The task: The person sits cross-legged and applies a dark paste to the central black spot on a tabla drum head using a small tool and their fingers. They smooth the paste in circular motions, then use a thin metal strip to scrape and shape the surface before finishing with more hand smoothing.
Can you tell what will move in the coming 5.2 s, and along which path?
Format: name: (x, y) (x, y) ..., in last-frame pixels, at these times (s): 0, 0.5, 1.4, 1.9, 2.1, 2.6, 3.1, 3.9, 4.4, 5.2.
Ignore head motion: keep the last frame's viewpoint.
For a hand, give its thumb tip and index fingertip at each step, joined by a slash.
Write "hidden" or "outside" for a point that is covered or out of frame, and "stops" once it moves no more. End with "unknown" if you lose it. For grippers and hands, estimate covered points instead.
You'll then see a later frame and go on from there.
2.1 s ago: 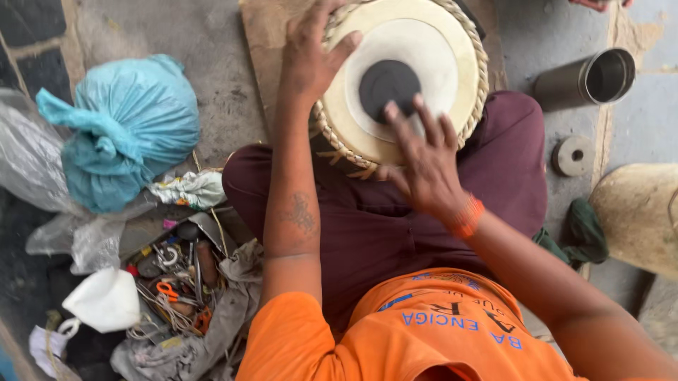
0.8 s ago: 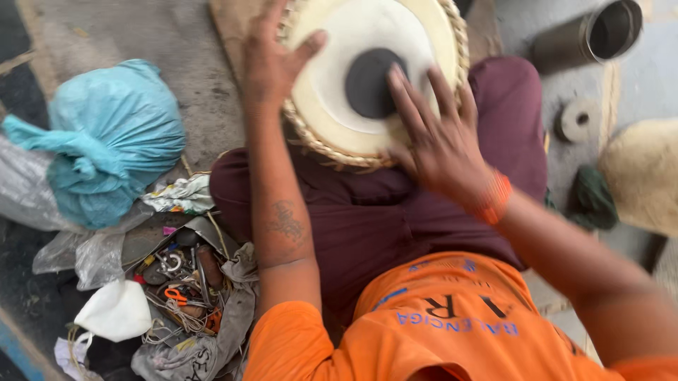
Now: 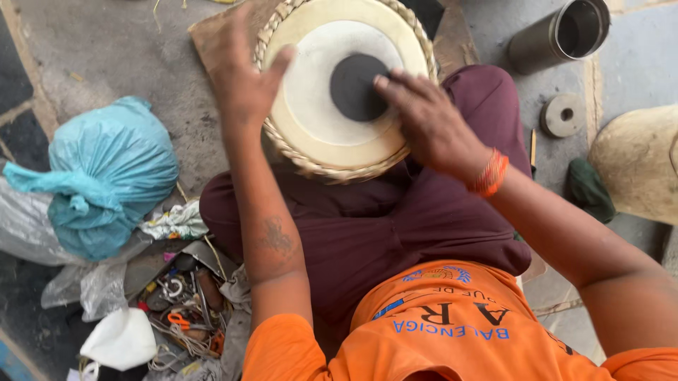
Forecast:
tabla drum with cream head and dark laced body: (345, 85) (368, 76) (355, 78) (366, 81) (371, 90) (361, 88) (378, 83) (363, 89) (373, 94) (359, 74)
left hand: (297, 55)/(244, 15) (320, 56)/(282, 11) (282, 48)/(257, 54) (326, 52)/(296, 5) (326, 56)/(294, 14) (306, 54)/(278, 40) (331, 52)/(296, 11) (325, 52)/(301, 19) (309, 50)/(290, 23) (297, 41)/(278, 10)
right hand: (411, 130)/(394, 93) (373, 147)/(387, 73) (403, 109)/(410, 58) (359, 122)/(365, 51) (359, 149)/(369, 71) (376, 143)/(382, 89) (359, 145)/(364, 77) (341, 135)/(347, 64) (358, 151)/(369, 81) (337, 141)/(336, 68)

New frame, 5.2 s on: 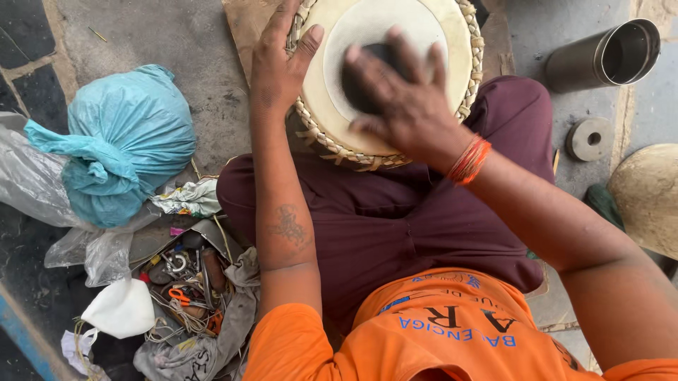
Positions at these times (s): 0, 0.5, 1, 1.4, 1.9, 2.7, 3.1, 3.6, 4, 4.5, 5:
tabla drum with cream head and dark laced body: (383, 70) (384, 69) (383, 71) (387, 75) (380, 81) (380, 80) (392, 72) (388, 79) (375, 87) (378, 97) (367, 93)
left hand: (324, 32)/outside (326, 33)/(304, 3) (326, 44)/(275, 1) (337, 43)/(294, 2) (338, 49)/outside (336, 49)/(304, 9) (326, 33)/(293, 22) (345, 40)/outside (326, 42)/(307, 7) (311, 76)/(284, 52) (300, 95)/(269, 79)
right hand: (357, 138)/(363, 63) (373, 149)/(393, 77) (365, 167)/(375, 94) (383, 161)/(400, 97) (380, 156)/(386, 89) (386, 144)/(401, 77) (425, 120)/(428, 72) (377, 123)/(390, 54) (372, 141)/(383, 72) (364, 121)/(387, 57) (367, 139)/(371, 88)

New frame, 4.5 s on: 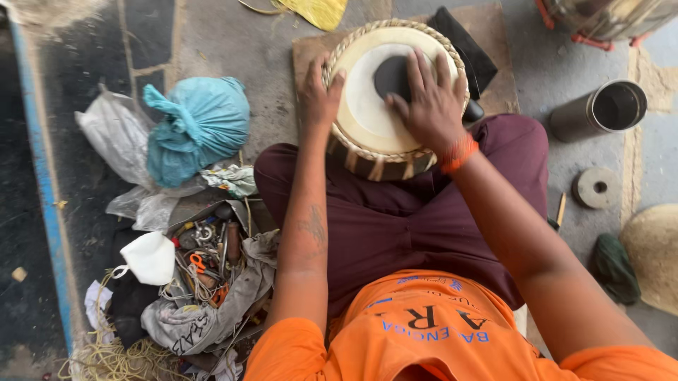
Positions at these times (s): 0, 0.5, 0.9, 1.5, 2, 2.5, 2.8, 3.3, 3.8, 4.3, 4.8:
tabla drum with cream head and dark laced body: (394, 97) (396, 105) (396, 90) (394, 92) (397, 75) (404, 59) (405, 48) (394, 39) (403, 52) (400, 75) (404, 83)
left hand: (342, 71)/(326, 53) (332, 87)/(310, 73) (330, 85)/(308, 70) (329, 87)/(309, 71) (339, 77)/(317, 59) (338, 69)/(318, 51) (327, 75)/(324, 53) (322, 75)/(322, 54) (317, 80)/(314, 60) (327, 96)/(298, 79) (329, 98)/(300, 80)
right hand: (377, 105)/(403, 61) (380, 129)/(387, 85) (375, 132)/(378, 79) (367, 136)/(369, 81) (454, 59)/(464, 21) (433, 121)/(448, 72) (423, 21)/outside (344, 49)/(334, 2) (349, 179)/(320, 144) (614, 83)/(614, 81) (596, 105)/(595, 97)

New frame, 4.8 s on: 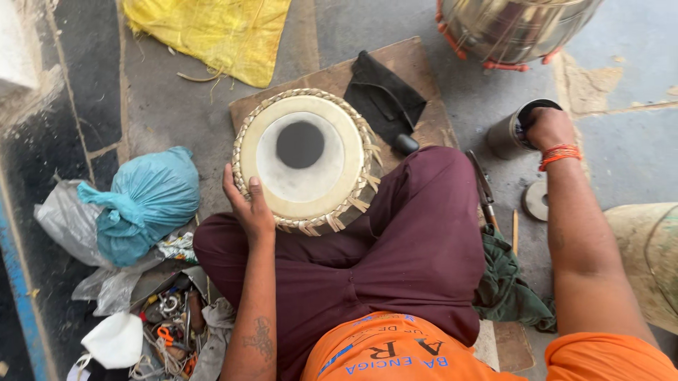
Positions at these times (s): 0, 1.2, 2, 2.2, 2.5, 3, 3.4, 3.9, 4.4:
tabla drum with cream head and dark laced body: (304, 161) (303, 179) (291, 178) stops
dark green cloth rag: (506, 284) (506, 284) (506, 284) (489, 288) (491, 288) (498, 298) (413, 376) (428, 281) (423, 357)
left hand: (254, 180)/(229, 168) (263, 175)/(237, 159) (340, 142)/(314, 108) (318, 152)/(289, 115) (317, 163)/(271, 131) (367, 206)/(346, 169) (462, 228)/(466, 205) (430, 211)/(430, 197) (449, 233)/(462, 233)
right hand: (531, 126)/(529, 118) (545, 131)/(551, 124) (524, 238)/(525, 233) (538, 229)/(538, 223) (518, 230)/(527, 212) (537, 232)/(543, 217) (528, 265)/(482, 196) (427, 265)/(423, 236) (483, 224)/(477, 214)

